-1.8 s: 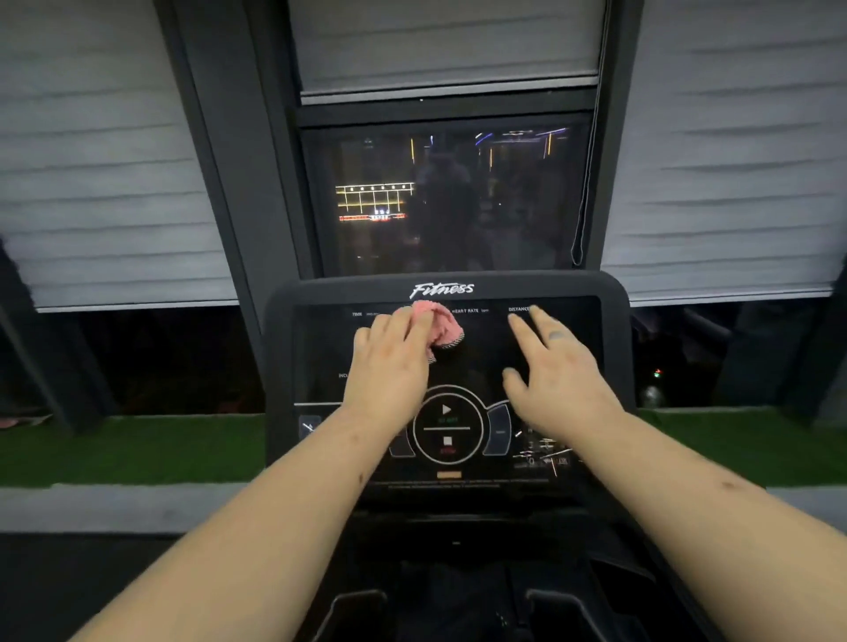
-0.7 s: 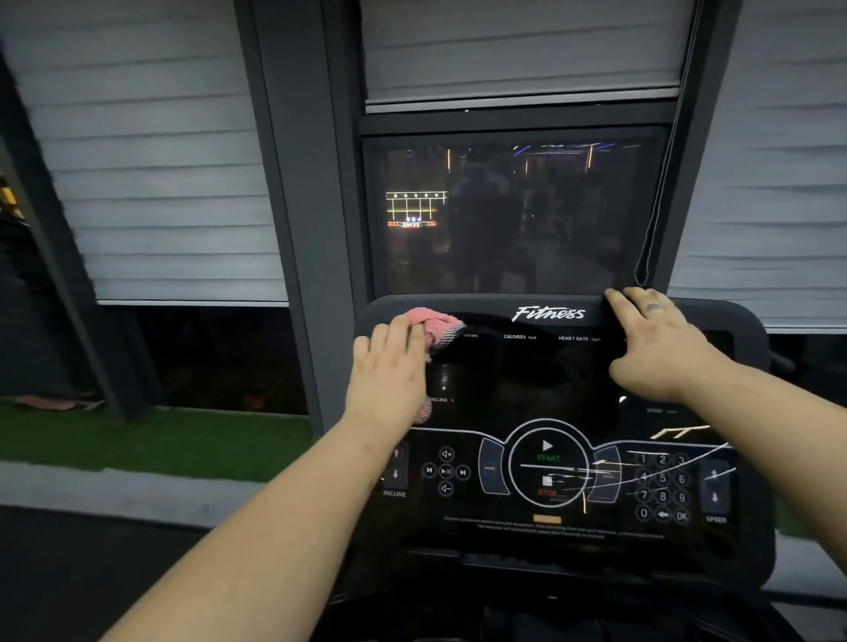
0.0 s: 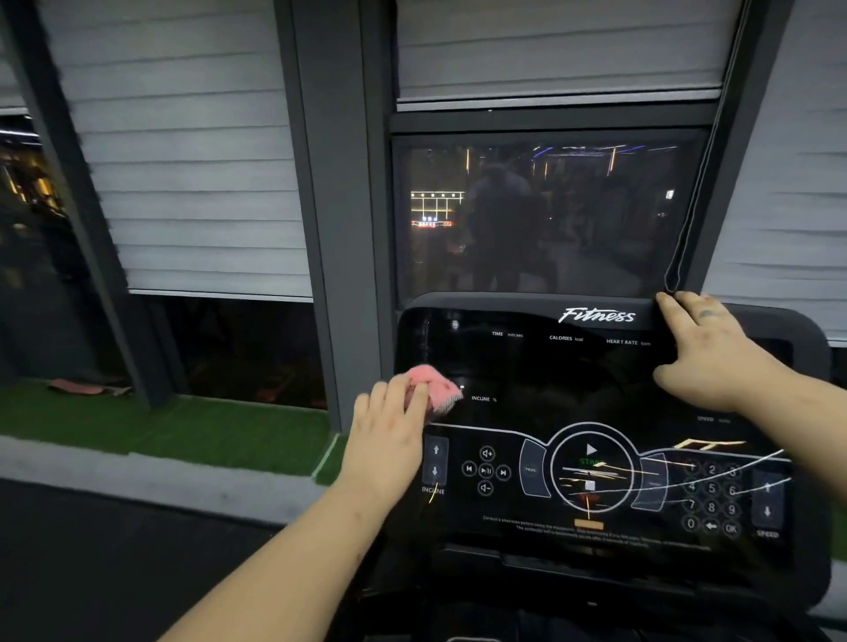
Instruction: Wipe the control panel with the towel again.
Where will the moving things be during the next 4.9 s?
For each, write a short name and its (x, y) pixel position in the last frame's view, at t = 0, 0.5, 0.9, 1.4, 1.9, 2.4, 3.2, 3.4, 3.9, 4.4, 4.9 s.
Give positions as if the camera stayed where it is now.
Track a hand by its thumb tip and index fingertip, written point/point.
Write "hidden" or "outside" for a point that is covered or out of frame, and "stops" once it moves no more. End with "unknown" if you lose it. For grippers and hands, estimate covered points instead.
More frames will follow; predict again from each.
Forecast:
pink towel: (431, 390) (440, 348) (433, 414) (441, 343) (444, 452) (444, 419) (482, 478) (539, 476) (701, 502) (549, 456) (544, 347)
left hand: (397, 431)/(412, 392) (419, 380)/(424, 353) (406, 460)/(415, 423) (418, 372)/(425, 331) (417, 501)/(429, 449) (418, 464)/(430, 413) (470, 511)/(467, 462) (528, 507)/(524, 458) (710, 569)/(703, 512) (542, 497)/(534, 444) (538, 379)/(527, 334)
right hand: (658, 371)/(667, 292) (657, 370)/(665, 293) (658, 371)/(666, 292) (590, 351)/(628, 290) (499, 434)/(527, 354) (506, 448)/(526, 368) (567, 520)/(576, 438) (607, 516)/(618, 435) (734, 541)/(736, 466) (660, 515)/(664, 435) (690, 398)/(710, 324)

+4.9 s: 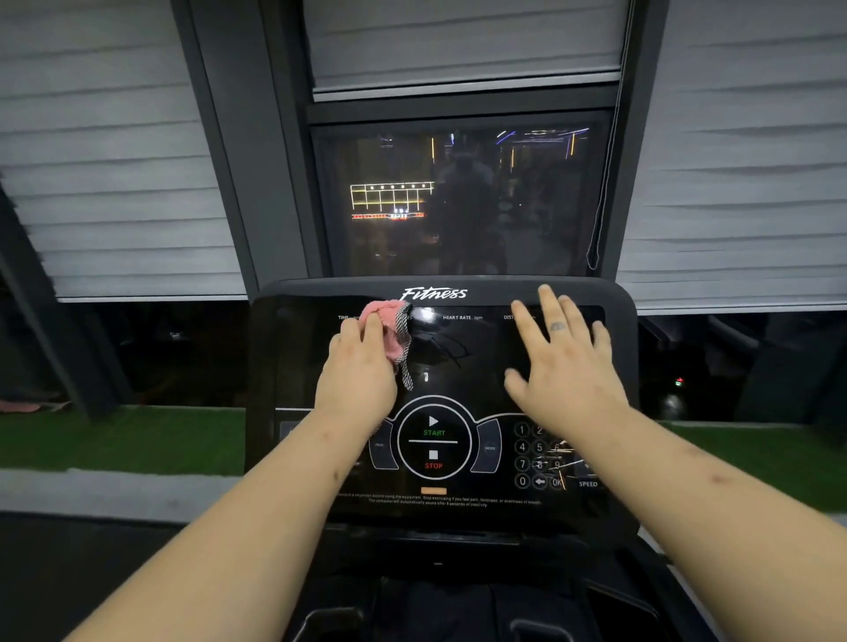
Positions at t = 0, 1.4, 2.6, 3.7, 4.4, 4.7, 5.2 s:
pink towel: (386, 327) (380, 316) (609, 482) (592, 493) (393, 445) (431, 436) (611, 404)
left hand: (381, 358)/(370, 316) (380, 346)/(357, 308) (607, 551)/(622, 500) (589, 523)/(604, 476) (389, 493)/(378, 424) (421, 487)/(415, 422) (608, 439)/(618, 390)
right hand: (508, 365)/(522, 295) (566, 350)/(560, 297) (626, 360)/(604, 293) (628, 464)/(600, 381) (647, 479)/(605, 396) (644, 473)/(611, 394) (654, 456)/(628, 384)

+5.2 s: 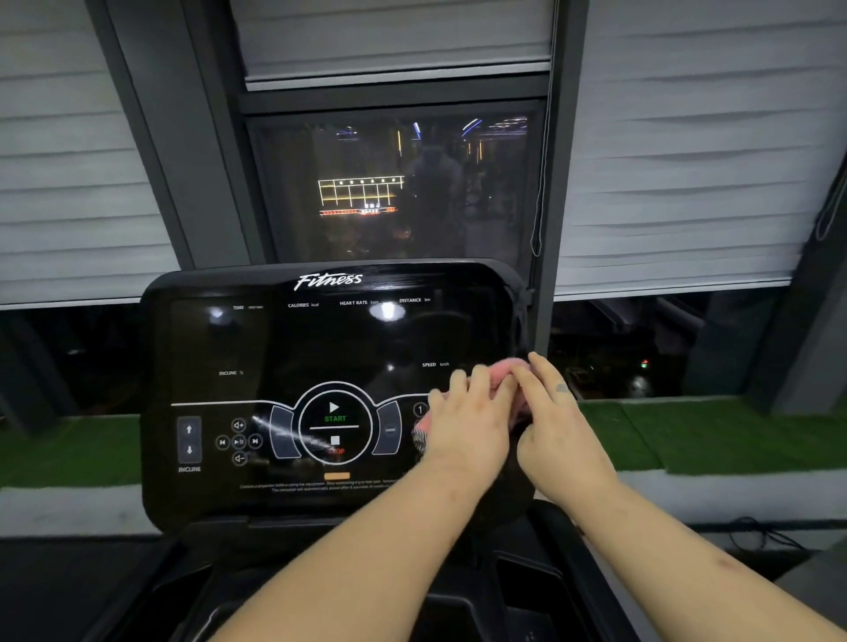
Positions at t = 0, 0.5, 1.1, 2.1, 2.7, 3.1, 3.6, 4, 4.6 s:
pink towel: (500, 380) (493, 304) (430, 447) (356, 520) (314, 525) (324, 606) (316, 585) (337, 613) (322, 618)
left hand: (497, 414)/(507, 367) (477, 346)/(482, 290) (405, 474)/(424, 425) (334, 541)/(353, 502) (284, 537)/(303, 515) (303, 629)/(326, 581) (258, 606)/(270, 584) (262, 616)/(273, 590) (256, 618)/(271, 592)
right hand: (536, 427)/(513, 360) (550, 418)/(529, 347) (476, 471)/(474, 406) (432, 550)/(415, 482) (414, 579)/(406, 504) (375, 622)/(359, 576) (258, 628)/(268, 592) (331, 625)/(338, 602) (314, 598)/(340, 610)

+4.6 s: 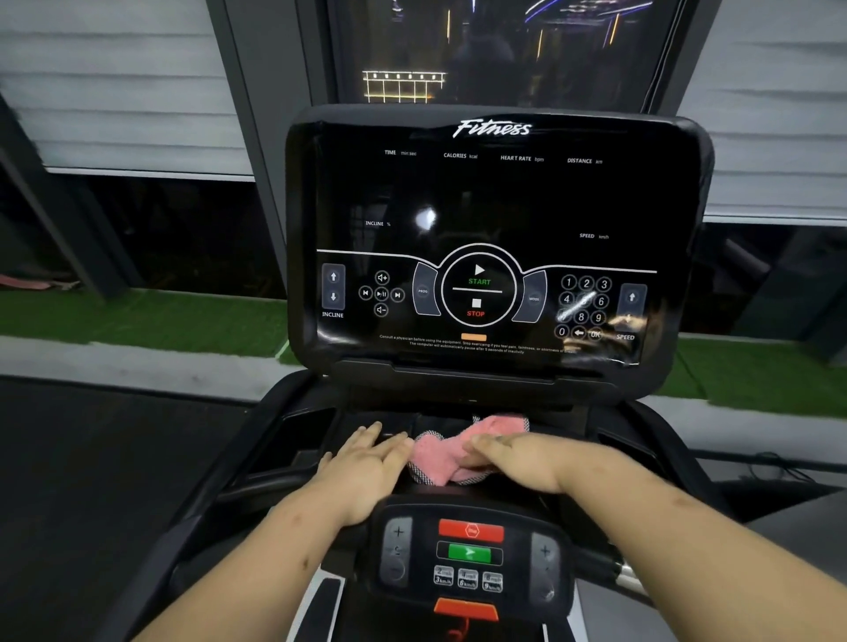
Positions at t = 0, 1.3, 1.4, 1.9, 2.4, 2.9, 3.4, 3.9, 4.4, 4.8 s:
pink towel: (461, 451) (490, 439) (492, 438) (508, 458) (439, 424) (458, 454) (447, 425) (467, 454) (447, 431) (430, 467)
left hand: (407, 441)/(406, 428) (412, 430)/(405, 421) (412, 429)/(406, 421) (415, 430)/(407, 420) (412, 429)/(401, 416) (416, 430)/(408, 418) (414, 426)/(408, 417) (413, 427)/(408, 418) (408, 427)/(412, 421) (403, 420)/(400, 424)
right hand: (465, 431)/(465, 451) (511, 424)/(501, 427) (504, 417)/(501, 428) (516, 454)/(507, 456) (427, 442)/(427, 424) (458, 447)/(461, 449) (435, 433)/(443, 416) (495, 451)/(491, 451) (419, 459)/(417, 449) (456, 476)/(443, 482)

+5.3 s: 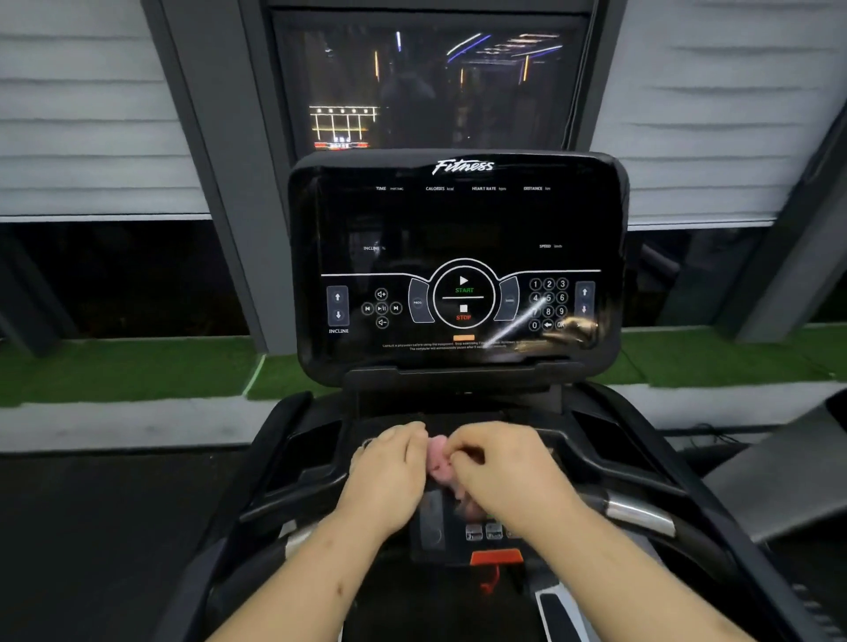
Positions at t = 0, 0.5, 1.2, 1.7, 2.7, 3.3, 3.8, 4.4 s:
pink towel: (446, 467) (441, 517) (514, 512) (441, 505) (459, 505) (452, 495) (486, 489) (509, 494)
left hand: (414, 430)/(423, 427) (425, 463)/(423, 444) (425, 487)/(402, 452) (412, 484)/(412, 459) (412, 484)/(414, 458) (413, 486)/(409, 459) (422, 495)/(408, 459) (424, 524)/(400, 469)
right hand: (455, 452)/(436, 459) (430, 552)/(431, 488) (515, 535)/(536, 451) (465, 582)/(441, 499) (500, 587)/(473, 505) (475, 536)/(468, 462) (509, 544)/(505, 472) (493, 533)/(524, 456)

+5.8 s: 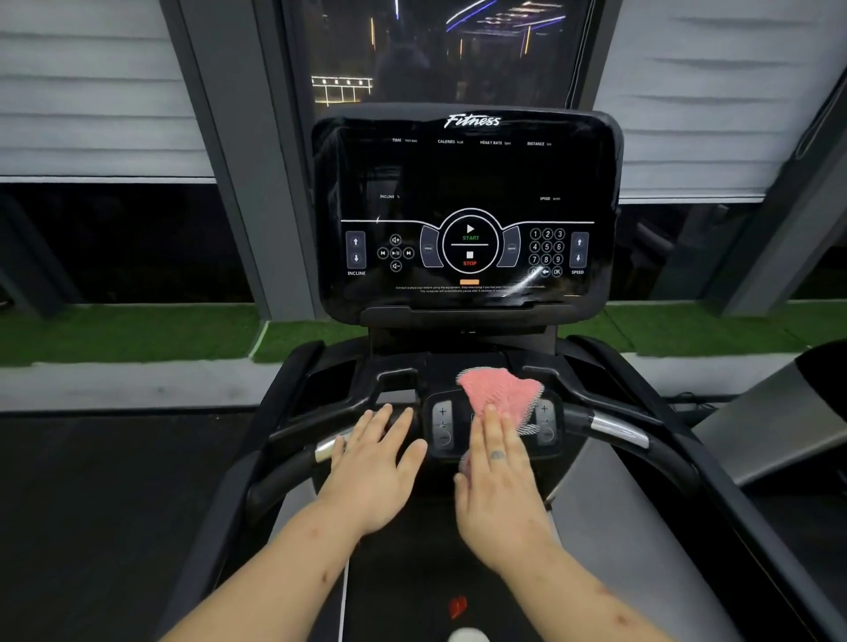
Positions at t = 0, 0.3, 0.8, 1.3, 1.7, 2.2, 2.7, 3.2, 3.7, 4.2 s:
pink towel: (498, 404) (453, 406) (418, 412) (415, 423) (392, 429) (365, 437) (338, 444) (403, 369) (353, 370) (408, 371)
left hand: (418, 439)/(407, 404) (415, 438)/(405, 403) (355, 448)/(350, 416) (294, 472)/(297, 442) (283, 489)/(287, 465) (245, 472)/(256, 449) (300, 437)/(303, 417) (358, 401)/(347, 385) (356, 387)/(348, 379) (364, 387)/(358, 387)
right hand: (461, 468)/(483, 415) (468, 481)/(450, 413) (429, 433)/(406, 377) (363, 443)/(355, 404) (358, 444)/(357, 421) (298, 478)/(284, 431) (348, 445)/(354, 435) (415, 357)/(404, 352) (369, 378)/(352, 368) (424, 375)/(405, 372)

